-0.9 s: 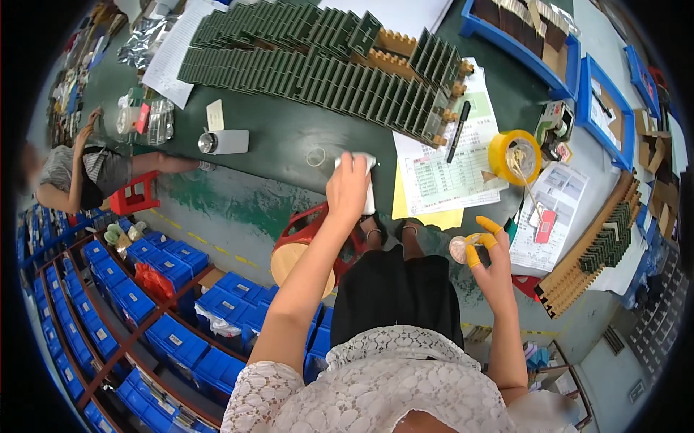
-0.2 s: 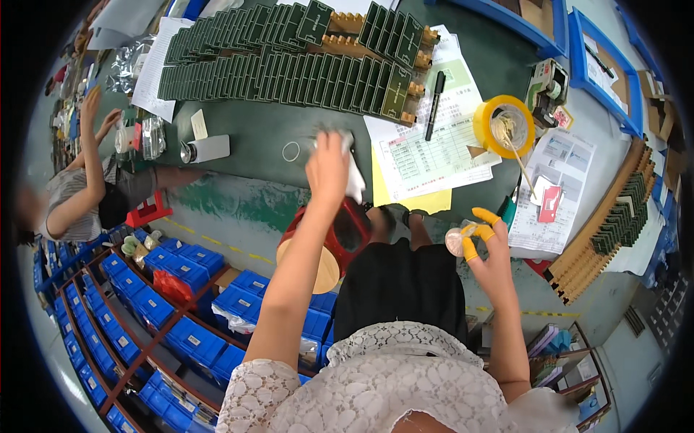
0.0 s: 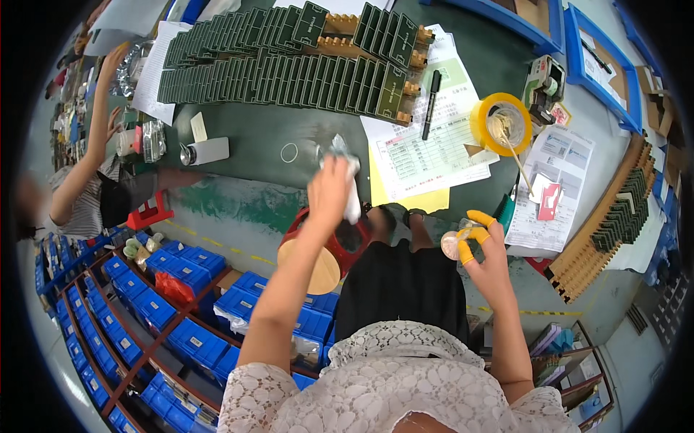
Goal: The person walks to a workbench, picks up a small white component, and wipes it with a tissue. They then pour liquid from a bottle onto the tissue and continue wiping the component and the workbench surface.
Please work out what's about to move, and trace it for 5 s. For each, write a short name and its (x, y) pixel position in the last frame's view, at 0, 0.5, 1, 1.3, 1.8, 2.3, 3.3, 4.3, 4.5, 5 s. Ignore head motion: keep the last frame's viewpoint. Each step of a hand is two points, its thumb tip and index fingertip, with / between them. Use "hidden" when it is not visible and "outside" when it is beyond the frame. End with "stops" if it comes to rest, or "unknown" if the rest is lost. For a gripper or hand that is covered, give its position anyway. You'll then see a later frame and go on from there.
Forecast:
crumpled white tissue: (348, 186) (334, 210) (310, 234) (325, 230) (417, 260) (498, 250) (487, 172) (500, 183) (471, 224) (429, 295)
small clear bottle with pink cap: (455, 242) (441, 238) (335, 149) (370, 135) stops
white tissue sheet: hidden hidden hidden hidden hidden (516, 153) (525, 152) (595, 115) (607, 143) (451, 280)
left hand: (348, 174)/(343, 164) (333, 206)/(330, 195) (309, 219)/(301, 213) (321, 209)/(313, 206) (419, 233)/(412, 229) (500, 221)/(492, 220) (489, 160)/(475, 133) (500, 165)/(498, 146) (462, 195)/(453, 188) (421, 284)/(425, 272)
right hand: (464, 249)/(469, 236) (447, 243)/(452, 232) (344, 153)/(341, 148) (382, 161)/(389, 156) (569, 117)/(570, 108) (526, 145)/(525, 144) (536, 141)/(539, 137) (603, 148)/(606, 138) (617, 176)/(621, 168) (441, 320)/(438, 309)

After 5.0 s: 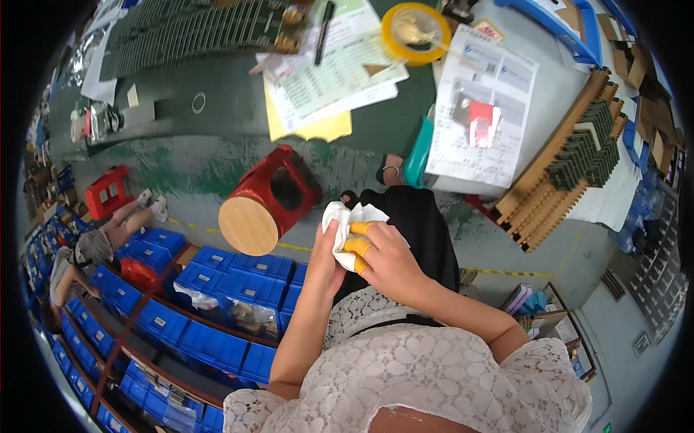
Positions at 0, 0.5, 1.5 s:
crumpled white tissue: (343, 233) (287, 283) (350, 220)
left hand: (333, 221)/(342, 210) (284, 283)/(275, 271) (346, 220)/(344, 219)
right hand: (358, 263)/(350, 247) (300, 299)/(293, 288) (395, 135)/(395, 126)

